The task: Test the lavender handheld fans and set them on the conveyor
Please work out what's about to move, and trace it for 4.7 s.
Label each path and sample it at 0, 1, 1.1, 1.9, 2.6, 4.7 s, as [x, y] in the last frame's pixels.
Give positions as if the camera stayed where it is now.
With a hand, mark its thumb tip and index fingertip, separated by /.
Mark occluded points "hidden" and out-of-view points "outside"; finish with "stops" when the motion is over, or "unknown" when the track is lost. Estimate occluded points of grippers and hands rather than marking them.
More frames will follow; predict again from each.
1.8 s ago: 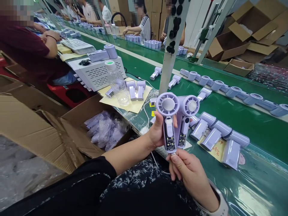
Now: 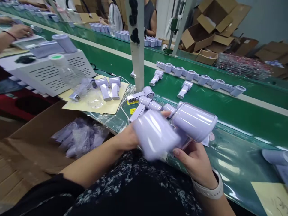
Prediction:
lavender handheld fan: [155, 137] [158, 127] [158, 128] [158, 125] [157, 127] [126, 102]
lavender handheld fan: [190, 125] [180, 134] [182, 135] [182, 135] [184, 136] [255, 164]
left hand: [151, 132]/[157, 118] [164, 144]/[164, 132] [163, 145]/[164, 132] [163, 136]/[161, 130] [159, 125]/[157, 124] [153, 111]/[154, 92]
right hand: [169, 145]/[170, 130] [174, 142]/[173, 132] [175, 145]/[173, 135] [177, 140]/[174, 136] [191, 134]/[175, 136] [270, 183]/[266, 168]

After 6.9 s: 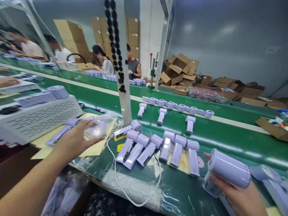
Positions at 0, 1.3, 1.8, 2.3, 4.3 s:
lavender handheld fan: [225, 174] [218, 185] [161, 167] [139, 172] [146, 192]
clear plastic bottle: [98, 127] [92, 114] [65, 121] [70, 122] [70, 122]
left hand: [102, 132]/[98, 123] [103, 125]/[95, 114] [87, 124]/[65, 120] unknown
right hand: [209, 174]/[208, 165] [203, 185]/[202, 172] [166, 171]/[163, 159] [138, 191]/[144, 156] [150, 159]/[147, 161]

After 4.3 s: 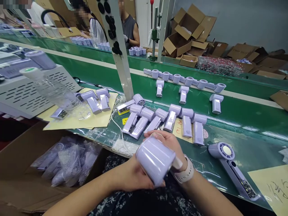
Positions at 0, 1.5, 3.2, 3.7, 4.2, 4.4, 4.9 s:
lavender handheld fan: [154, 161] [283, 158] hidden [286, 157] stops
lavender handheld fan: [231, 168] [231, 168] hidden hidden [206, 142] [200, 156] [163, 145]
beige wiping cloth: [176, 161] [179, 123] stops
small thin pick: hidden hidden hidden [118, 93] [180, 133] [185, 137] hidden
left hand: [167, 188]/[162, 177] [177, 153]/[183, 144] [122, 98]/[118, 94] [122, 90]/[119, 91] [182, 135]/[176, 135] [190, 138]/[180, 138] [156, 126]/[156, 124]
right hand: [156, 130]/[152, 133] [260, 159]/[264, 156] unknown

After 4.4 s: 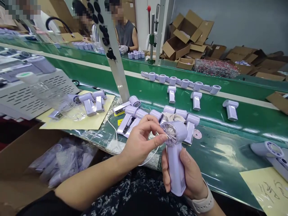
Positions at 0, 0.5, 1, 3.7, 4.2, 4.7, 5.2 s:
lavender handheld fan: [176, 153] [144, 148] hidden hidden [142, 143] [139, 146] [139, 147]
lavender handheld fan: [196, 100] [196, 100] [197, 96] hidden [171, 144] stops
lavender handheld fan: [231, 109] [231, 109] [207, 96] hidden hidden [188, 152] [188, 152]
clear plastic bag: hidden hidden hidden hidden hidden outside [100, 126]
left hand: [172, 137]/[165, 137] [145, 127]/[148, 124] unknown
right hand: [181, 146]/[167, 152] [192, 141]/[191, 135] [196, 106]/[199, 104] unknown

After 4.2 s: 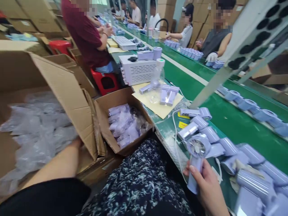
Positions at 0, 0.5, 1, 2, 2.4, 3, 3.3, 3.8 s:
lavender handheld fan: [197, 159] [198, 161] [199, 162] [199, 161] [202, 158] [202, 158] [196, 156] [177, 146]
clear plastic bag: hidden [146, 104] [172, 117] [167, 108] [175, 128] [175, 127] [174, 133] [170, 122]
right hand: [190, 164]/[190, 159] [192, 164]/[189, 158] [193, 164]/[189, 157] [195, 165]/[191, 158] [198, 166]/[198, 153] [202, 165]/[199, 151] [196, 170]/[200, 151] [181, 160]/[182, 149]

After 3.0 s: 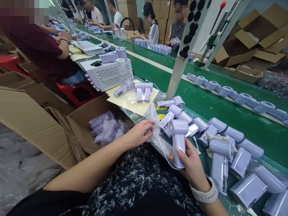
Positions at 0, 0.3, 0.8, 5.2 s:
lavender handheld fan: [179, 142] [174, 141] [158, 138] [222, 159]
clear plastic bag: [153, 121] [152, 127] [146, 118] hidden
left hand: [152, 133]/[154, 132] [159, 130]/[159, 132] [151, 122]/[153, 118] unknown
right hand: [177, 147]/[177, 136] [175, 153]/[177, 136] [163, 149]/[162, 139] outside

